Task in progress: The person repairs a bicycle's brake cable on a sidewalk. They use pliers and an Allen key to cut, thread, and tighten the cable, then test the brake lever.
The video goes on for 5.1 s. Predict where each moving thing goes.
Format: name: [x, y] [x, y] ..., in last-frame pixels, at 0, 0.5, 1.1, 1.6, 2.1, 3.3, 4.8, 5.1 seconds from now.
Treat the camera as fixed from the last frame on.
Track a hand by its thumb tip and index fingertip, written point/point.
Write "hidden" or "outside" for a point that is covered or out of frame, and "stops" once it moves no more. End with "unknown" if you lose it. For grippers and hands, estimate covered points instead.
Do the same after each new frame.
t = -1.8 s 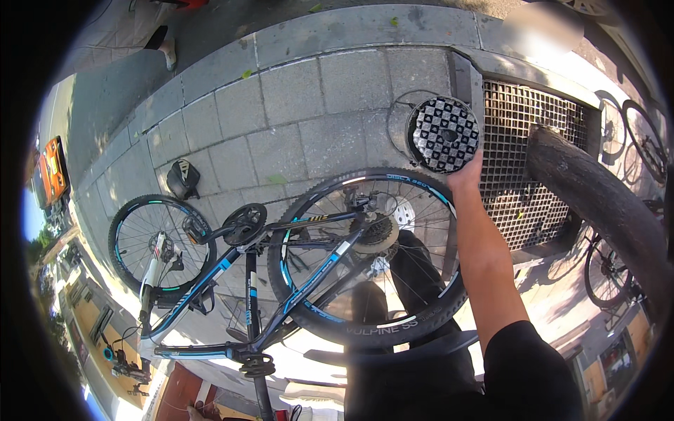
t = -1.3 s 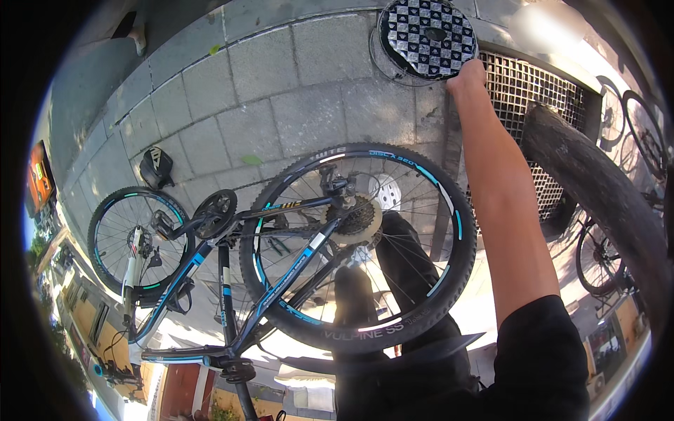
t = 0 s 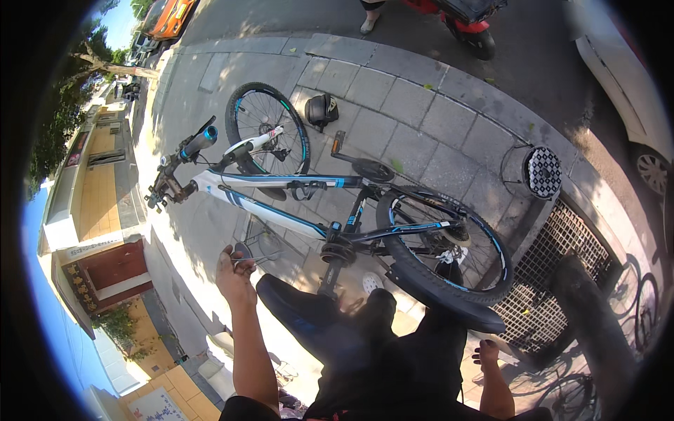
thin steel brake cable: [251, 259] [268, 303] [236, 296] [243, 269] hidden hidden [287, 212] [287, 217]
left hand: [222, 256]/[230, 248] [245, 300]/[252, 294] [216, 301]/[219, 293] [218, 267]/[221, 263] [178, 240]/[183, 235] [159, 200]/[163, 198] [259, 225]/[263, 226] [262, 220]/[267, 220]
right hand: [482, 341]/[482, 342] [456, 345]/[461, 342] [352, 275]/[362, 268] [274, 268]/[285, 264] [268, 265]/[277, 263] [265, 308]/[271, 308] [325, 247]/[329, 248] [353, 237]/[358, 238]

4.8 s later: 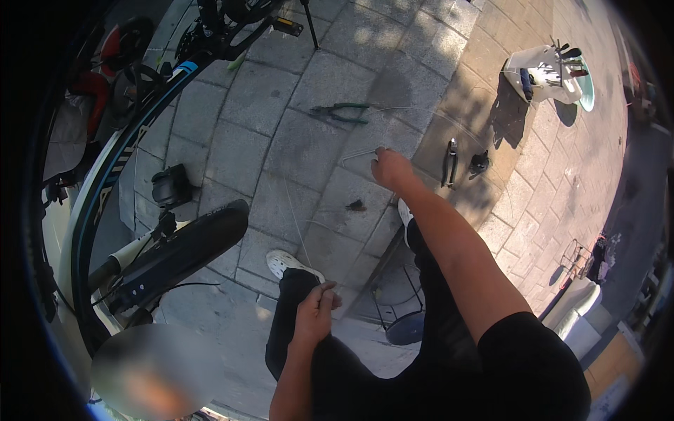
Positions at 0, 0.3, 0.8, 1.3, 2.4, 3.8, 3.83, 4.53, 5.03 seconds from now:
wire stool with dark blue seat: [405, 326] [405, 326] [405, 326] [405, 335] [354, 292] stops
thin steel brake cable: [298, 232] [311, 232] [332, 232] [335, 241] [318, 254] [340, 267] [339, 269] [330, 273] [321, 277]
left hand: [328, 293]/[332, 287] [322, 287]/[323, 279] [320, 290]/[319, 286] [316, 295]/[316, 290] [308, 293]/[306, 287] [318, 292]/[315, 285] [318, 293]/[315, 285] [276, 305]/[277, 296] [320, 293]/[316, 286]
right hand: [375, 163]/[379, 158] [359, 127]/[360, 121] [386, 243]/[391, 240] [390, 336]/[399, 333] [363, 190]/[366, 185] [346, 263]/[349, 255] [348, 263]/[352, 256] [340, 223]/[345, 209] [313, 269]/[319, 275]

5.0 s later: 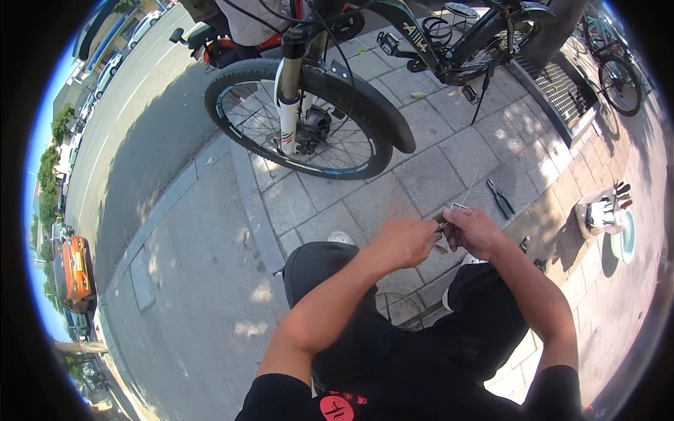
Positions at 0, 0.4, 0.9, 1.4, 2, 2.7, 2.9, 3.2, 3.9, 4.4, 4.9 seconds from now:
thin steel brake cable: [444, 223] [407, 243] [379, 225] hidden hidden [432, 243] [428, 247] [419, 237] [424, 246] [408, 234] [408, 228]
black bike frame bag with white lettering: [316, 123] [316, 123] [316, 123] [313, 121] [336, 118] [436, 138] [451, 159] [478, 131] [492, 200] [512, 191] [560, 217]
left hand: [435, 236]/[427, 235] [386, 254]/[384, 254] [390, 254]/[385, 251] [382, 259]/[383, 259] [387, 259]/[387, 257] [407, 243]/[410, 242] [404, 245]/[402, 245] [399, 235]/[395, 236] [401, 247]/[392, 246] [387, 233]/[381, 230] [385, 231]/[378, 227]
right hand: [445, 211]/[439, 225] [452, 177]/[458, 177] [360, 126]/[356, 122] [332, 126]/[328, 123] [349, 122]/[344, 119] [470, 145]/[461, 139] [483, 178]/[475, 170] [505, 162]/[497, 151] [518, 183]/[513, 191] [557, 181]/[552, 182] [601, 239]/[592, 240]

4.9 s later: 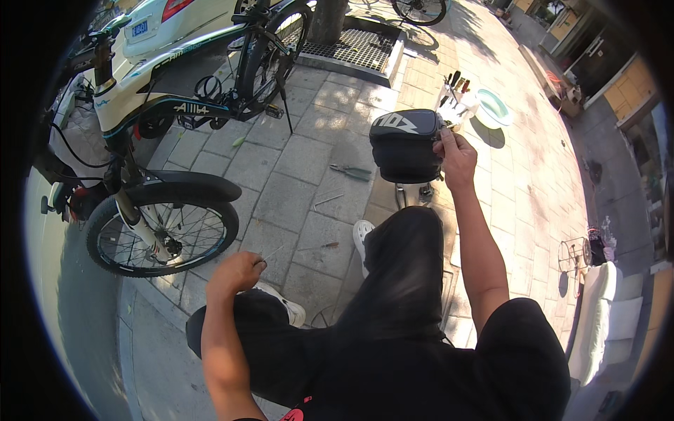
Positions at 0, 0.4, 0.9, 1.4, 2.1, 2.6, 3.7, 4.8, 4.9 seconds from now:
thin steel brake cable: [278, 249] hidden hidden hidden hidden [304, 172] [251, 160] [158, 137] [152, 140]
black bike frame bag with white lettering: [406, 145] [449, 161] [398, 211] [494, 121] [426, 262] [445, 164] stops
left hand: [262, 265]/[258, 266] [271, 253]/[266, 257] [272, 245]/[267, 247] [282, 236]/[276, 237] [276, 232]/[272, 235] [291, 197]/[292, 188] [255, 192]/[262, 187] [196, 274]/[197, 260] [196, 273]/[195, 259]
right hand: [440, 131]/[434, 138] [513, 123]/[501, 121] [430, 194]/[426, 183] [477, 150]/[463, 132] [442, 238]/[439, 233] [416, 152]/[410, 151] [206, 85]/[206, 88] [168, 88]/[150, 86] [159, 92]/[140, 92]

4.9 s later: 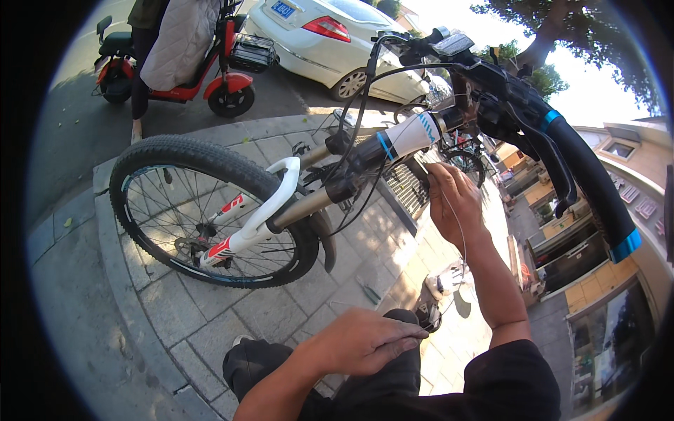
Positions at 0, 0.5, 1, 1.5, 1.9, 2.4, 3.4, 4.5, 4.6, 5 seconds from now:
thin steel brake cable: [462, 240] [446, 238] [451, 241] [441, 239] [450, 224] [410, 224] [329, 265] [312, 285] stops
left hand: [409, 345]/[423, 334] [406, 341]/[419, 331] [410, 342]/[421, 329] [407, 342]/[419, 331] [414, 337]/[426, 322] [386, 284]/[385, 275] [292, 280]/[285, 270] [287, 294]/[281, 286] [284, 291]/[278, 283] [291, 297]/[285, 286]
right hand: [432, 180]/[430, 164] [430, 171]/[429, 158] [436, 175]/[431, 158] [412, 181]/[406, 166] [416, 163]/[413, 148] [406, 175]/[404, 168] [409, 276]/[401, 272] [397, 279]/[393, 274] stops

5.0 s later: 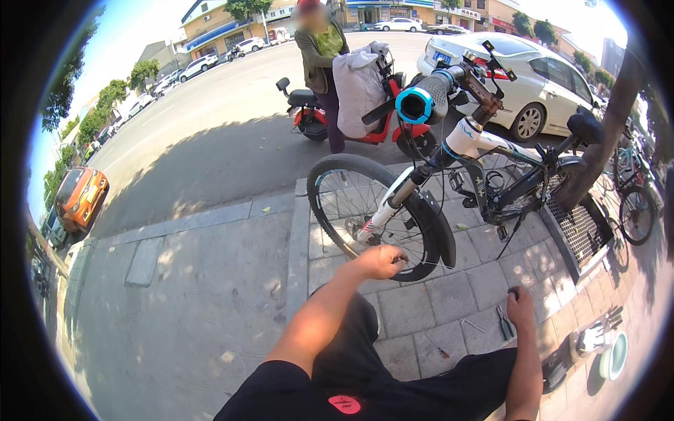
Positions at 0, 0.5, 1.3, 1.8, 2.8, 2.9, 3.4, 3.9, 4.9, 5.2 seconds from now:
thin steel brake cable: [425, 263] [428, 262] [458, 284] [463, 288] [477, 284] [478, 283] [476, 275] [447, 290] [464, 314] hidden
left hand: [402, 265]/[404, 260] [404, 264]/[406, 259] [432, 283]/[435, 278] [446, 290]/[447, 283] [432, 285]/[433, 282] [433, 285]/[434, 283] [436, 287]/[436, 282] [428, 291]/[425, 290] [455, 315]/[449, 312] [442, 311]/[439, 307]
right hand: [512, 294]/[511, 290] [511, 295]/[509, 292] [479, 301]/[481, 294] [474, 297]/[474, 296] [504, 296]/[507, 293] [498, 298]/[499, 294] [508, 276]/[505, 278] [555, 290]/[553, 295] [468, 318]/[468, 309] [507, 306]/[508, 304]

